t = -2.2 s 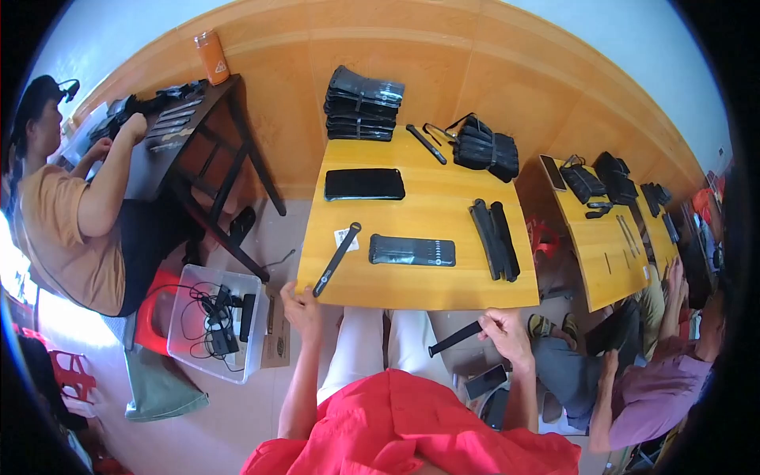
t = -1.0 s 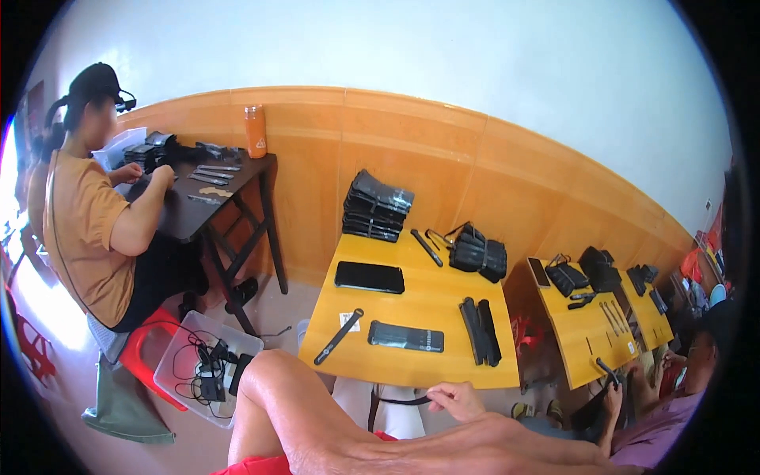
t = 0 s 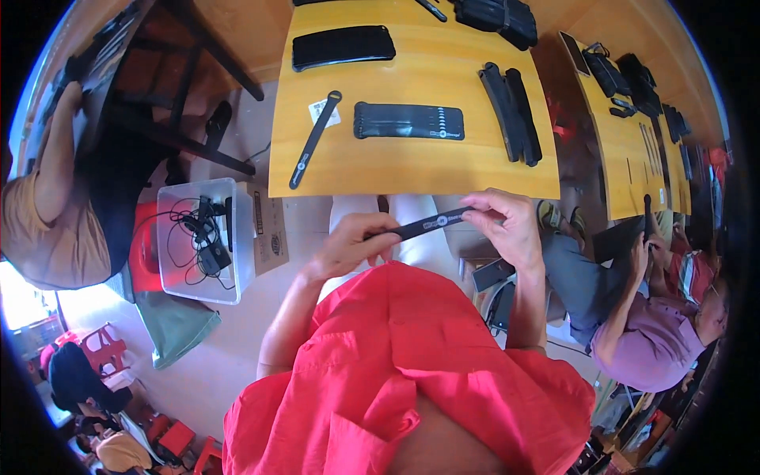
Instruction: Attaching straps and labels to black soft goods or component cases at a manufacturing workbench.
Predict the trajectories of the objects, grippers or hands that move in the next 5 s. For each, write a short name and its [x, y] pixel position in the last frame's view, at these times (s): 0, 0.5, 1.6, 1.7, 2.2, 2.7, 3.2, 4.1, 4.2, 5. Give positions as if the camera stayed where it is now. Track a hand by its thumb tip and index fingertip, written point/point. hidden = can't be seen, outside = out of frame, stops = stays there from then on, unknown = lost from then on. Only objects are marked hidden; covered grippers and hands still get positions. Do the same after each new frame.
black strap with white logo: [422, 226] [408, 178] [408, 139] stops
left hand: [398, 245]/[403, 239] [362, 184]/[365, 178] [350, 136]/[350, 133] stops
right hand: [466, 216]/[465, 203] [463, 176]/[461, 167] [462, 143]/[463, 139] stops

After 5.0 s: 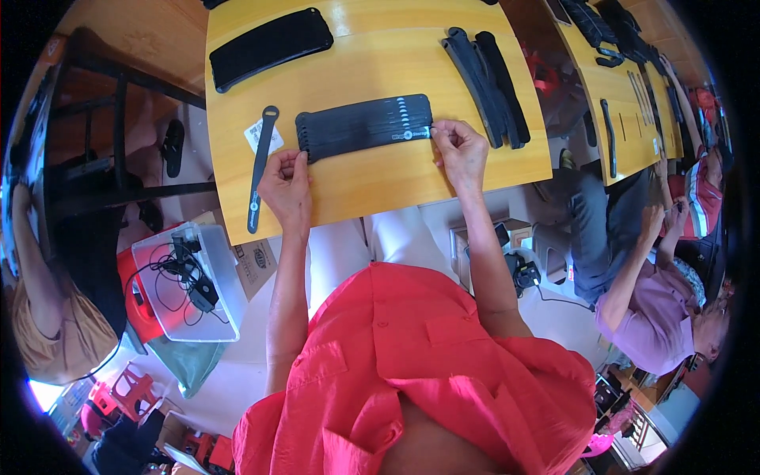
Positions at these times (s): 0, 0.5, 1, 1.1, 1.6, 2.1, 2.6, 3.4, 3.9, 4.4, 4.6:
black strap with white logo: [260, 166] [260, 166] [260, 166] [260, 166] [260, 166] [260, 166] [260, 166] [258, 170] [312, 212] [339, 208] [356, 198]
left hand: [303, 154]/[301, 155] [303, 153]/[301, 154] [303, 151]/[300, 154] [303, 150]/[300, 153] [299, 141]/[298, 143] [346, 166]/[311, 134] [349, 168]/[308, 135] [268, 188]/[257, 185] [335, 222]/[329, 213] [280, 207]/[282, 201] [289, 201]/[294, 195]
right hand: [434, 130]/[435, 128] [433, 129]/[433, 128] [435, 126]/[435, 126] [435, 126]/[434, 126] [439, 120]/[436, 120] [398, 151]/[412, 123] [392, 152]/[412, 117] [446, 154]/[444, 141] [360, 225]/[355, 224] [410, 204]/[403, 200] [425, 193]/[419, 185]

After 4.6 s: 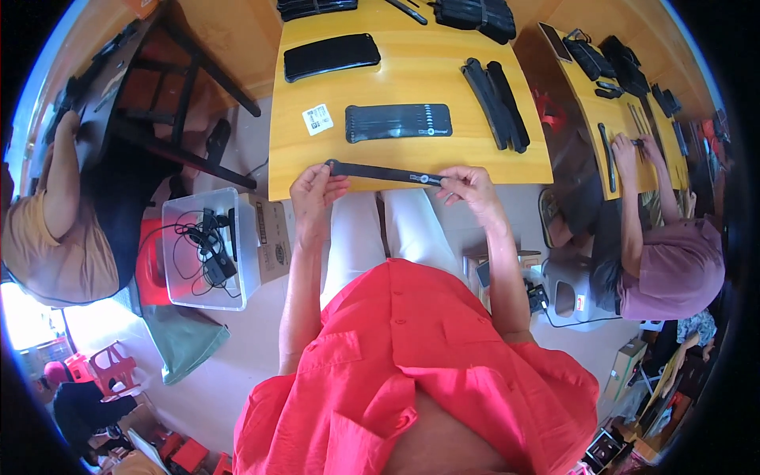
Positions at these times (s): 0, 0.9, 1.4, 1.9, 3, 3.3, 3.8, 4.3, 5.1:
black strap with white logo: [386, 173] [401, 140] stops
left hand: [330, 167]/[335, 166] [345, 144]/[343, 143] [344, 145]/[342, 143] [346, 145]/[344, 144] [346, 142]/[343, 144] [345, 143]/[342, 144] [345, 143]/[342, 144] [345, 143]/[342, 144] [364, 121]/[348, 99]
right hand: [443, 179]/[438, 175] [453, 140]/[452, 139] [453, 137]/[452, 138] [454, 138]/[452, 138] [452, 136]/[451, 137] [452, 137]/[451, 137] [452, 137]/[451, 138] [453, 138]/[452, 139] [437, 121]/[447, 103]

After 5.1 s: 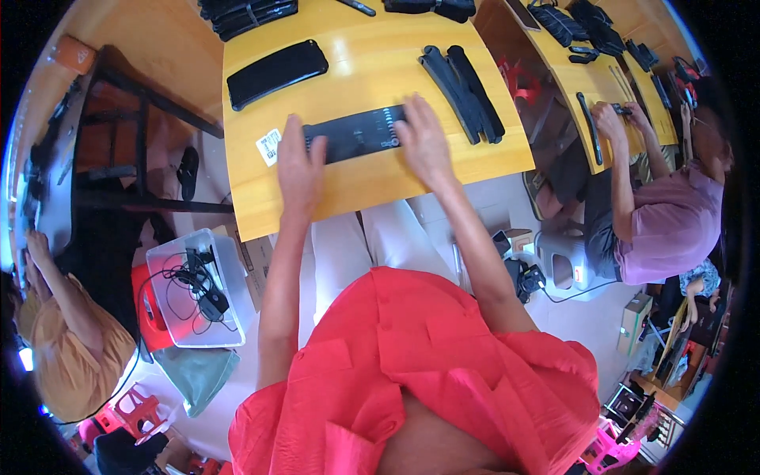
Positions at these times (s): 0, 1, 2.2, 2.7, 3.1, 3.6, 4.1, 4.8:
sheet of overlapping black straps: [357, 134] [357, 134] [356, 132] [355, 133] [409, 124] [379, 153] [340, 209] [316, 218]
left hand: [321, 140]/[299, 119] [368, 146]/[337, 111] [305, 116]/[292, 136] [303, 116]/[293, 128] [363, 80]/[343, 97] [272, 105]/[251, 139] [244, 196]/[249, 198] [217, 236]/[272, 174]
right hand: [399, 124]/[408, 102] [377, 133]/[395, 104] [434, 135]/[435, 132] [429, 138]/[430, 137] [431, 136]/[430, 137] [433, 134]/[432, 131] [396, 189]/[384, 179] [392, 225]/[365, 224]

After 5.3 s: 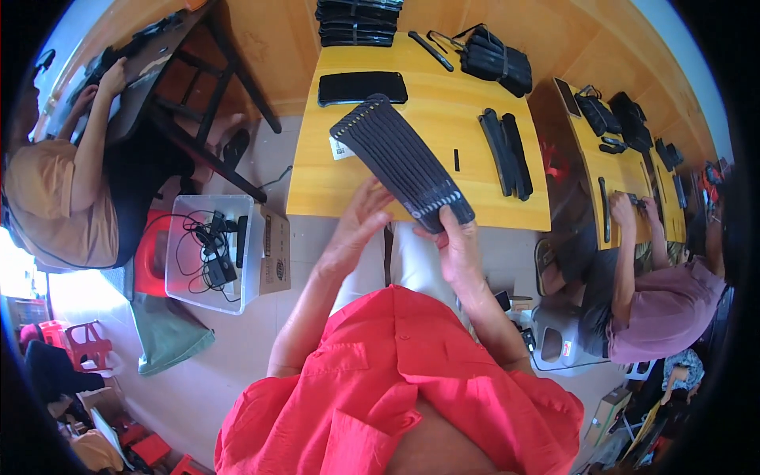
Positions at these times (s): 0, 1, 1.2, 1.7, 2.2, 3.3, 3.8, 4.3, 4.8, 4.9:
sheet of overlapping black straps: [401, 160] [391, 165] [377, 129] [364, 86] stops
left hand: [381, 206]/[375, 173] [346, 165]/[346, 150] [331, 124]/[327, 116] [322, 82]/[319, 77] [322, 85]/[318, 79] [370, 85]/[363, 66] [374, 98]/[368, 77] [373, 101]/[364, 75] [305, 138]/[301, 122] [292, 179]/[290, 167]
right hand: [439, 210]/[429, 199] [445, 155]/[438, 159] [433, 123]/[425, 128] [409, 81]/[410, 80] [408, 87]/[411, 85] [383, 85]/[391, 66] [383, 94]/[391, 76] [382, 96]/[390, 77] [449, 106]/[454, 96] [505, 134]/[507, 131]

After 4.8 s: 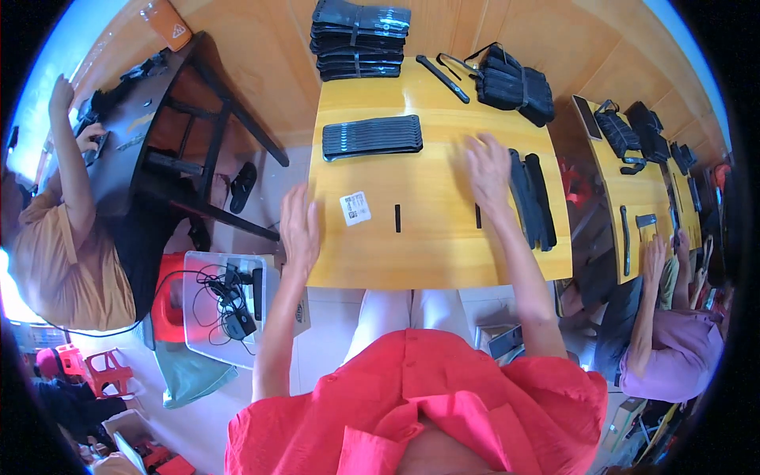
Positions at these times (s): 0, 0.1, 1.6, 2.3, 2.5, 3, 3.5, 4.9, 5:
bunch of loose black straps: [532, 199] [532, 199] [536, 195] [500, 251] [488, 253] [491, 265] [497, 306] [550, 245] [546, 228]
slim stack of black straps: hidden hidden hidden [480, 251] [467, 254] [466, 271] [474, 310] [335, 312] [325, 314]
left hand: [314, 202]/[307, 184] [304, 248]/[301, 233] [399, 311]/[399, 298] [491, 280]/[494, 263] [479, 282]/[478, 269] [478, 294]/[475, 268] [491, 303]/[483, 280] [278, 292]/[282, 283] [269, 296]/[271, 286]
right hand: [469, 152]/[473, 139] [529, 181]/[530, 174] [555, 213]/[560, 213] [494, 293]/[511, 254] [475, 299]/[494, 254] [478, 313]/[498, 262] [485, 313]/[520, 246] [555, 203]/[558, 199] [539, 186]/[544, 180]

